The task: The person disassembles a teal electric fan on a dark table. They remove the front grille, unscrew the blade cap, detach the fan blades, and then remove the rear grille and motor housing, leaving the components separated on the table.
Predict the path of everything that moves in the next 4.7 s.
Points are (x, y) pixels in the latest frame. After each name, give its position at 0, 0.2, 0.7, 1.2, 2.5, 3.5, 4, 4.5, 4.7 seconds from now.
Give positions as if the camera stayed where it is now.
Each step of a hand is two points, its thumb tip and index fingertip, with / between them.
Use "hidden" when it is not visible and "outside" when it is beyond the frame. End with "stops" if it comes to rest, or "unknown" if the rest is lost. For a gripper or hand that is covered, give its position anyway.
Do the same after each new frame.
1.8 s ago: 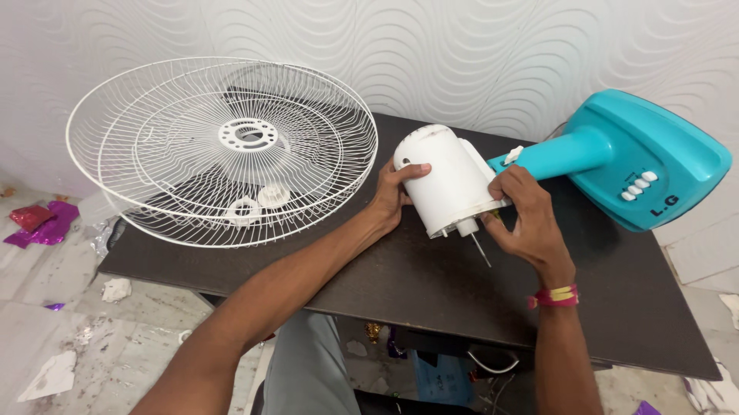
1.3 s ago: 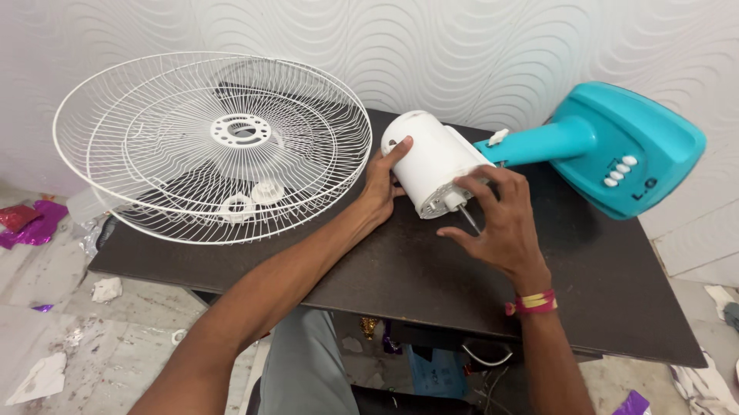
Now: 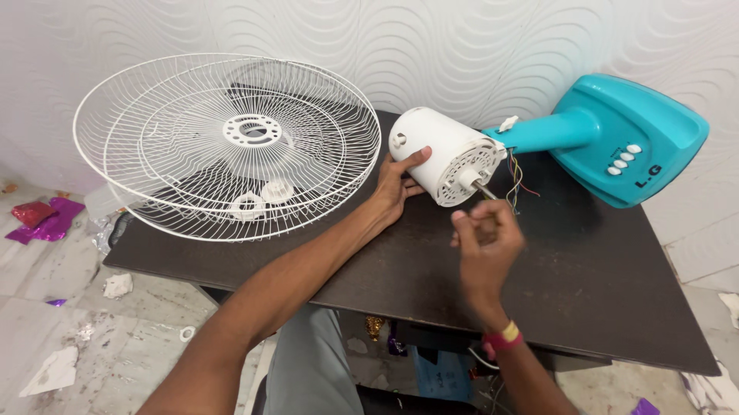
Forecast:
left hand: (424, 153)/(413, 147) (426, 153)/(415, 148) (428, 160)/(414, 148) (426, 160)/(414, 142) (431, 170)/(410, 132) (404, 139)/(408, 131) (409, 139)/(409, 129) (406, 142)/(412, 116) (404, 141)/(411, 120)
right hand: (458, 212)/(467, 211) (461, 203)/(445, 206) (457, 193)/(436, 195) (454, 193)/(444, 193) (463, 202)/(474, 209) (467, 197)/(485, 187) stops

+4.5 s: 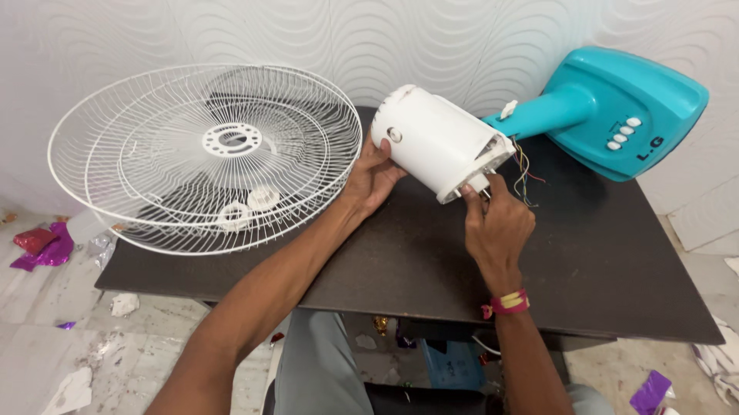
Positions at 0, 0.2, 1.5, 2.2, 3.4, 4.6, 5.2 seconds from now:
white cylindrical motor cover: (432, 138) (429, 143) (393, 97) (320, 70) (387, 89) (377, 86) (377, 86)
left hand: (386, 139)/(394, 110) (385, 137)/(394, 114) (365, 101)/(323, 79) (353, 90)/(266, 64) (389, 118)/(406, 65) (343, 266)/(337, 258) (345, 266)/(334, 251)
right hand: (465, 186)/(481, 176) (462, 186)/(478, 176) (469, 182)/(484, 174) (458, 190)/(474, 185) stops

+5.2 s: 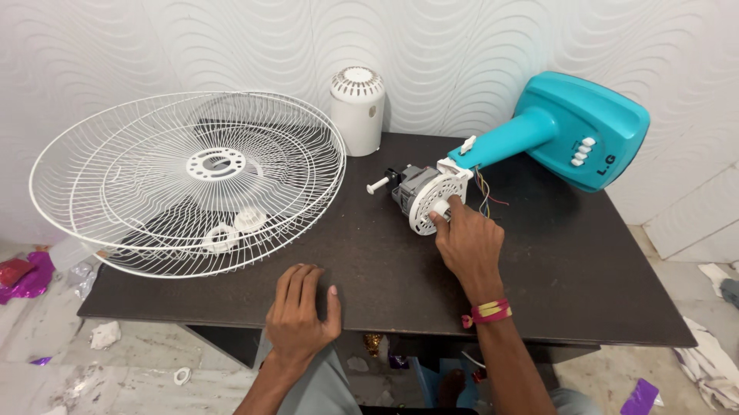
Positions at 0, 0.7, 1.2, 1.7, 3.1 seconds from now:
left hand: (329, 286)/(318, 271) (330, 286)/(317, 270) (329, 286)/(319, 272) (328, 285)/(319, 271) (426, 250)/(435, 185)
right hand: (432, 214)/(450, 208) (432, 213)/(451, 205) (431, 215)/(451, 204) (431, 214)/(450, 205) (440, 226)/(458, 214)

